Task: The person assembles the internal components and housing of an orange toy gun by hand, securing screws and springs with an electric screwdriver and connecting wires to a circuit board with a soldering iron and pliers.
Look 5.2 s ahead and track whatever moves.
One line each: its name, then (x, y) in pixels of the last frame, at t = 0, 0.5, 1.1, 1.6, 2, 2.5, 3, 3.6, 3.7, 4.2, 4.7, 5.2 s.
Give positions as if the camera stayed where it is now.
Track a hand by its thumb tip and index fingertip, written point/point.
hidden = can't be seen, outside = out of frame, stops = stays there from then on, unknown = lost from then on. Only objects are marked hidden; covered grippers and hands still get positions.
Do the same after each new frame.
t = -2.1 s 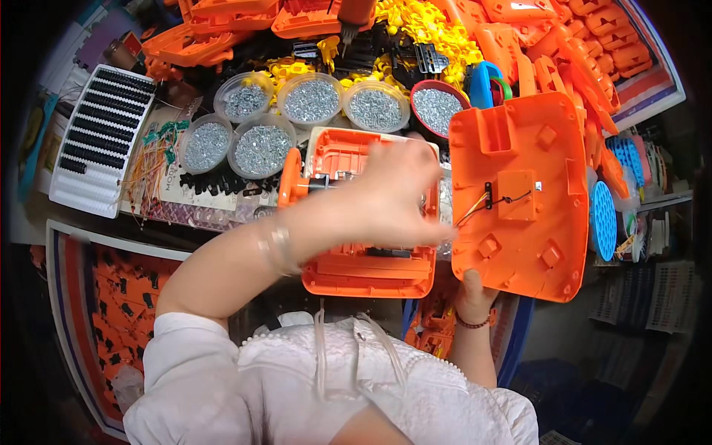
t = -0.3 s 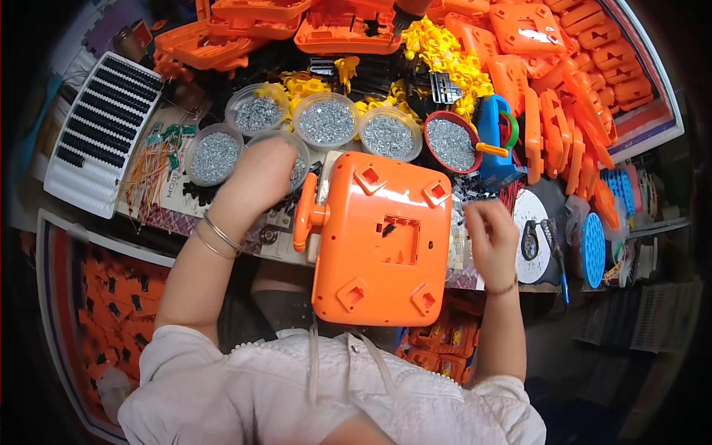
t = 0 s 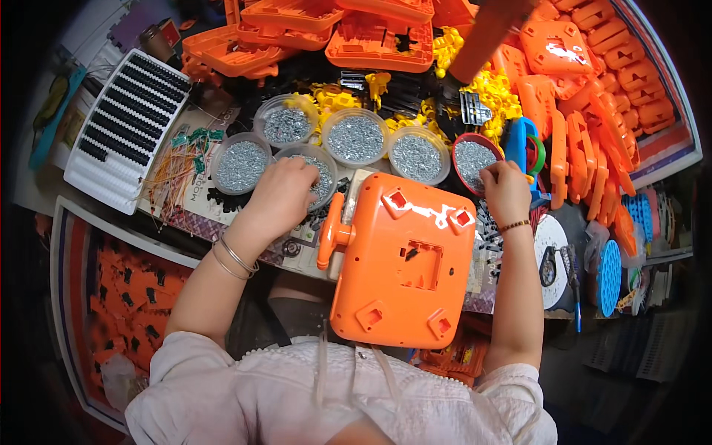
left hand: (308, 191)/(305, 187) (317, 178)/(315, 172) (338, 182)/(337, 169) (325, 183)/(324, 170) (363, 177)/(360, 158) (369, 171)/(366, 154) (370, 169)/(367, 152) (371, 177)/(371, 158) (369, 177)/(369, 159) (373, 172)/(371, 157) (343, 236)/(343, 213) (352, 255)/(351, 247)
right hand: (484, 171)/(488, 174) (484, 167)/(488, 164) (479, 203)/(486, 196) (487, 192)/(490, 186) (478, 173)/(480, 170) (477, 176)/(481, 174) (477, 175)/(478, 174) (487, 175)/(489, 172) (477, 187)/(478, 184) (432, 186)/(434, 182) (478, 172)/(480, 171) (483, 248)/(482, 243)

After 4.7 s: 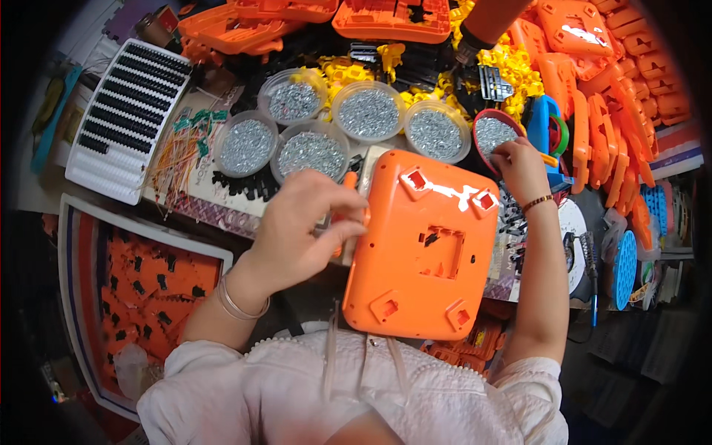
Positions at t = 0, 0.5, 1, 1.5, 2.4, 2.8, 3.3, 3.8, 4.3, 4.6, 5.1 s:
left hand: (357, 220)/(357, 196) (367, 241)/(366, 232) (371, 238)/(366, 231) (350, 232)/(349, 228) (314, 155)/(309, 148) (309, 150)/(310, 145) (350, 322)/(349, 314) (319, 168)/(313, 161) (311, 155)/(305, 152) (385, 306)/(386, 302) (409, 329)/(413, 325)
right hand: (498, 152)/(500, 151) (503, 233)/(502, 228) (494, 266)/(500, 248) (513, 237)/(515, 223) (523, 191)/(530, 180) (475, 324)/(496, 325) (470, 330)/(476, 332) (468, 331)/(473, 332) (468, 334)/(470, 334) (468, 332)/(470, 331) (490, 329)/(493, 329)

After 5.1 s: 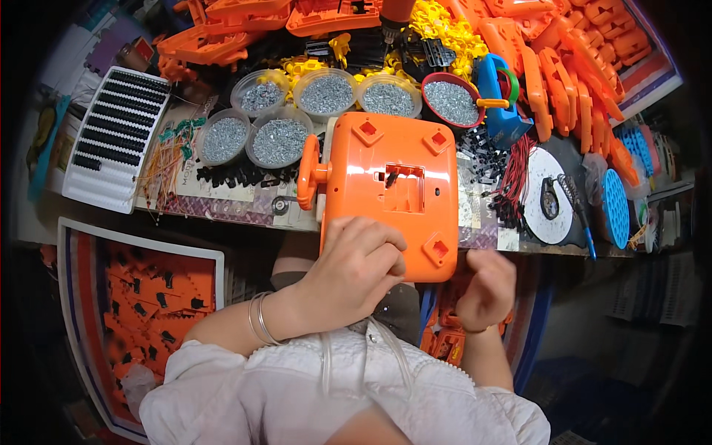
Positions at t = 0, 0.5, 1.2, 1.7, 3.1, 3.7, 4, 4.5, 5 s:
orange electric screwdriver: (396, 11) (452, 36) (575, 287) (596, 157) (532, 59) (478, 19) (472, 33) (411, 2) (426, 8)
left hand: (392, 280)/(393, 272) (422, 270)/(443, 229) (424, 267)/(443, 229) (378, 142)/(362, 117) (367, 146)/(346, 124) (368, 148)/(349, 123) (368, 145)/(349, 121) (372, 142)/(351, 115) (370, 140)/(350, 116)
right hand: (479, 269)/(480, 263) outside (536, 317)/(538, 223) (576, 168)/(558, 110) (489, 58)/(488, 46) (432, 26)/(430, 12) (413, 49)/(412, 32) (346, 27)/(347, 10) (374, 19)/(376, 9)

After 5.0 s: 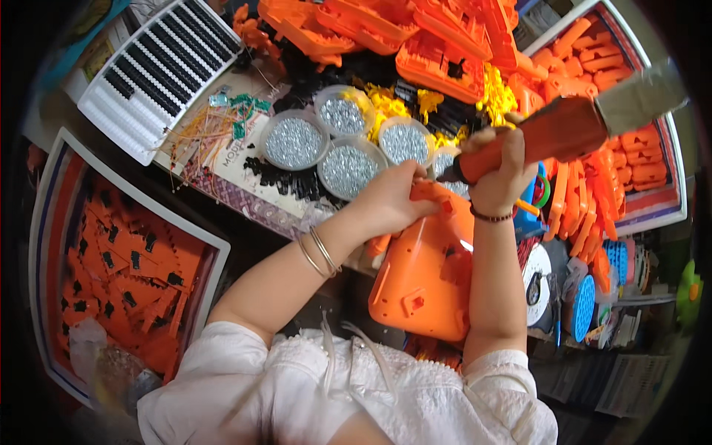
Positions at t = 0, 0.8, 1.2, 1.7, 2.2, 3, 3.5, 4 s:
orange back cover with battery compartment: (428, 265) (428, 265) (428, 265) (428, 265) (428, 265) (428, 265) (449, 260) (489, 301)
orange toy gun body with crank: (380, 244) (380, 244) (380, 244) (380, 244) (380, 244) (380, 244) (418, 305) (488, 346)
orange electric screwdriver: (540, 136) (548, 235) (540, 299) (503, 357) (509, 346) (534, 367) (562, 149) (562, 149)
left hand: (434, 208)/(421, 176) (437, 207)/(420, 175) (445, 215)/(421, 173) (451, 218)/(433, 180) (448, 218)/(427, 175) (440, 218)/(422, 183) (390, 302)/(423, 283) (473, 352)/(516, 288)
right hand: (508, 131)/(505, 113) (513, 254)/(501, 179) (511, 319)/(521, 225) (452, 394)/(466, 303) (476, 410)/(498, 312) (493, 387)/(518, 320) (572, 267)/(557, 242) (496, 353)/(475, 336)

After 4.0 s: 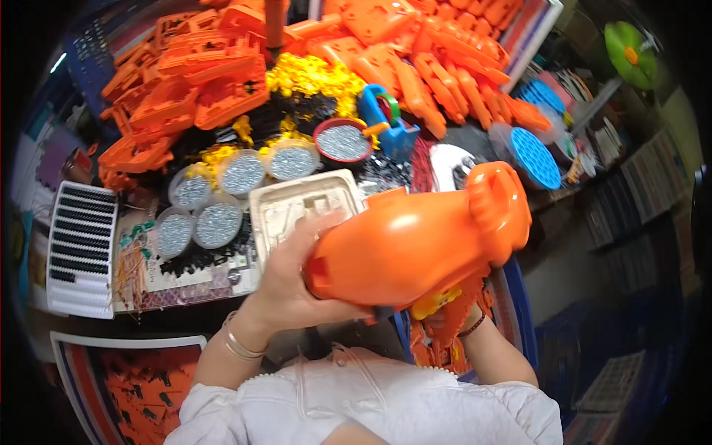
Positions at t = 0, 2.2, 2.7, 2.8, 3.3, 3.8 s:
orange electric screwdriver: (275, 22) (275, 22) (339, 61) (328, 59) (246, 32) (246, 32)
orange housing shell with handle slot: (136, 150) (136, 150) (136, 150) (136, 150) (129, 140) (129, 138)
yellow plastic part: (243, 129) (243, 129) (243, 129) (243, 129) (238, 130) (269, 116)
left hand: (370, 287)/(328, 206) (393, 271)/(399, 246) (200, 172)/(193, 173) (134, 162)/(131, 169) (139, 135)/(128, 139) (148, 143)/(127, 141)
right hand: (459, 262)/(428, 264) (462, 269)/(456, 267) (324, 158)/(323, 102) (315, 138)/(319, 93) (258, 137)/(252, 130) (283, 108)/(279, 97)

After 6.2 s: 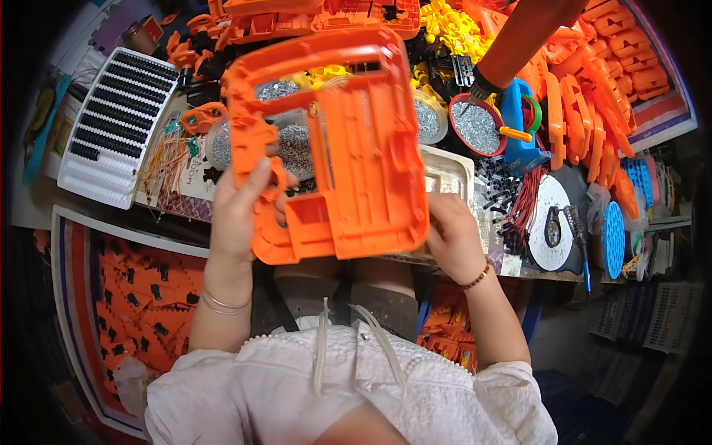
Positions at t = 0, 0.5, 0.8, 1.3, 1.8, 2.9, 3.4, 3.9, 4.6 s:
orange housing shell with handle slot: (328, 147) (341, 166) (418, 217) (463, 221) (412, 223) stops
black slotted plastic part: hidden hidden hidden hidden hidden hidden (414, 165) (391, 215) (398, 213)
left hand: (258, 160)/(268, 148) (278, 176)/(288, 170) (376, 229)/(369, 197) (374, 226)/(403, 168) (361, 246)/(355, 208) (400, 74)/(404, 70) (407, 142)/(409, 121) (378, 241)/(397, 206) (243, 83)/(242, 77)
right hand: (417, 222)/(418, 204) (425, 223)/(423, 200) (484, 225)/(489, 200) (508, 227)/(520, 183) (434, 146)/(432, 134) (420, 169)/(425, 146) (442, 172)/(443, 153) (417, 227)/(416, 214) (436, 253)/(424, 217)

